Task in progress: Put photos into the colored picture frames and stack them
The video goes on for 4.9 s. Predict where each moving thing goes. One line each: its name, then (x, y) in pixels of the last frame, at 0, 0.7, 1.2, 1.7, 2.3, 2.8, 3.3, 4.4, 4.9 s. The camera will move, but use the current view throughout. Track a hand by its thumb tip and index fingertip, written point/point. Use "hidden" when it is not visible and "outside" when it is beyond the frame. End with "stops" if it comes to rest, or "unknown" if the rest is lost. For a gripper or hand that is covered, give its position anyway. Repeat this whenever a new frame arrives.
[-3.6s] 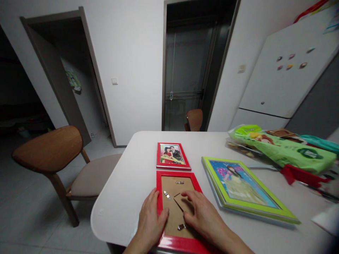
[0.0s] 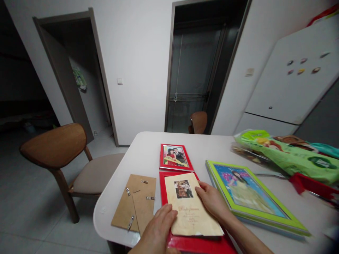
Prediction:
red picture frame: (190, 210) (190, 210) (190, 210) (190, 210) (188, 204) stops
brown backing board: (136, 203) (138, 201) (161, 196) (187, 204) stops
purple wedding photo with paper insert: (190, 205) (250, 187) stops
left hand: outside/(176, 215) (130, 245)/(131, 210) (157, 231)/(154, 202) (183, 231)/(185, 218) outside/(181, 227) outside/(179, 232) (183, 253)/(178, 233) (183, 253)/(176, 231) (185, 248)/(174, 230)
right hand: (197, 187)/(190, 183) (139, 240)/(140, 207) (184, 221)/(172, 200) (207, 229)/(198, 213) (202, 202)/(196, 200) (188, 228)/(183, 229) (180, 210)/(175, 209) (181, 178)/(179, 180) (202, 176)/(197, 173)

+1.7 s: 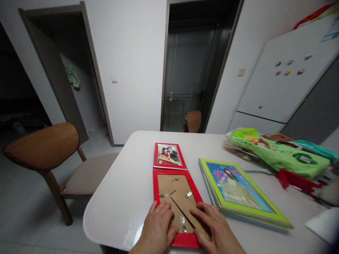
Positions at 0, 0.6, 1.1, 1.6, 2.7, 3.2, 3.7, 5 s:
red picture frame: (177, 205) (178, 203) (177, 203) (175, 203) (177, 203) (176, 202) hidden (239, 185)
red picture frame: (169, 156) (169, 156) (169, 156) (169, 156) (169, 156) (169, 156) (169, 156) (174, 191)
photo of couple in red dress and dark suit: (169, 155) (169, 155) (169, 155) (169, 155) (169, 155) (169, 155) (169, 155) (174, 189)
left hand: (173, 229)/(176, 216) outside/(172, 226) outside/(170, 231) (173, 251)/(169, 232) (173, 251)/(167, 231) (175, 246)/(165, 230) unknown
right hand: (197, 227)/(189, 211) (193, 200)/(188, 198) (179, 226)/(174, 227) (171, 209)/(166, 208) (174, 177)/(172, 179) (193, 174)/(189, 171) unknown

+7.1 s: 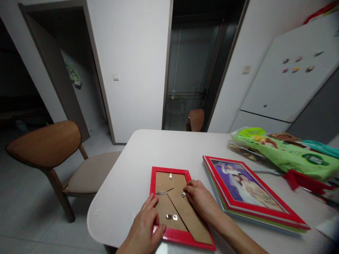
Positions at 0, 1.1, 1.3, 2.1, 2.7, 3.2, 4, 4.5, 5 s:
brown backing board: (177, 202) (177, 202) (177, 202) (169, 198) (128, 205) (124, 205) stops
photo of couple in red dress and dark suit: hidden hidden hidden hidden (181, 201) (173, 194) (152, 198) (153, 181) (184, 201)
left hand: (161, 227)/(162, 228) (162, 228)/(163, 228) (162, 229)/(163, 229) (158, 198)/(153, 183) (122, 190)/(120, 179) (182, 216)/(187, 190) (140, 216)/(142, 195) (147, 192)/(147, 180) (166, 224)/(167, 200)
right hand: (188, 191)/(184, 195) (172, 183)/(166, 178) (172, 183)/(166, 177) (176, 197)/(170, 188) (199, 196)/(197, 183) (195, 189)/(197, 173) (176, 195)/(175, 184) (167, 181)/(164, 175) (195, 190)/(186, 180)

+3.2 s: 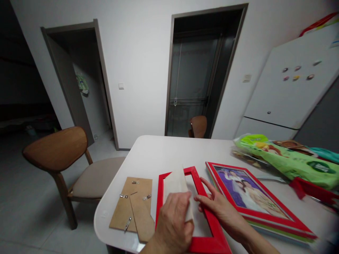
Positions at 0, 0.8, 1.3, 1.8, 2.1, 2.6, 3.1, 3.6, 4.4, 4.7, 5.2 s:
brown backing board: (133, 205) (133, 205) (133, 205) (133, 205) (133, 205) (136, 203) (130, 214) (133, 210) (184, 203) stops
photo of couple in red dress and dark suit: (176, 198) (157, 202) (157, 184) (187, 206) (185, 206) (185, 208) (185, 208) (185, 208) hidden hidden hidden
left hand: (185, 217)/(190, 192) (146, 218)/(147, 198) (153, 194)/(152, 183) (170, 227)/(171, 204) (173, 232)/(175, 210) (129, 250)/(132, 213) (120, 238)/(123, 216) (123, 240)/(125, 217) (187, 244)/(180, 213) (187, 252)/(179, 230) (186, 251)/(179, 229)
right hand: (197, 193)/(200, 178) (180, 199)/(178, 188) (171, 184)/(168, 179) (198, 194)/(190, 185) (194, 193)/(190, 189) (143, 226)/(144, 209) (136, 232)/(133, 207) (143, 235)/(138, 206) (196, 219)/(189, 206) (197, 198)/(193, 199) (197, 198)/(196, 204)

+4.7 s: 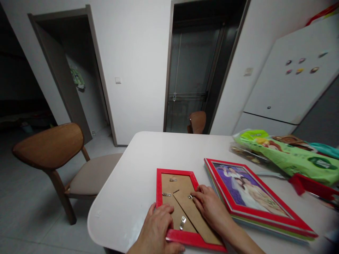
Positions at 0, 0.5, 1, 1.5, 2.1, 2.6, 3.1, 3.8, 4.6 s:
red picture frame: (250, 191) (250, 191) (250, 191) (250, 191) (250, 191) (250, 191) (250, 191) (256, 198) (179, 157)
red picture frame: (183, 205) (183, 205) (181, 205) (181, 204) (180, 206) (180, 206) (202, 195) (251, 186) (179, 150)
brown backing board: (182, 203) (182, 203) (182, 203) (182, 203) (182, 203) (182, 203) (196, 191) hidden hidden
photo of couple in red dress and dark suit: hidden hidden hidden hidden hidden hidden hidden (255, 185) (179, 149)
stack of green and blue picture frames: (250, 205) (250, 205) (250, 205) (250, 205) (250, 205) (250, 205) (250, 205) (258, 215) (180, 165)
right hand: (194, 196)/(190, 197) (195, 196)/(194, 202) (182, 223)/(178, 226) (174, 204)/(167, 201) (167, 185)/(165, 185) (175, 173)/(177, 175) (193, 196)/(190, 203) (277, 189)/(264, 188) unknown

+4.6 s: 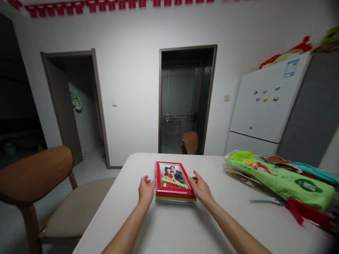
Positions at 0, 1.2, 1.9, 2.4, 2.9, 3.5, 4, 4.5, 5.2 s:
red picture frame: (173, 178) (172, 183) outside outside outside outside outside outside outside
photo of couple in red dress and dark suit: (173, 176) (171, 182) hidden hidden hidden hidden hidden hidden outside
left hand: (156, 178)/(155, 175) (161, 190)/(170, 216) unknown

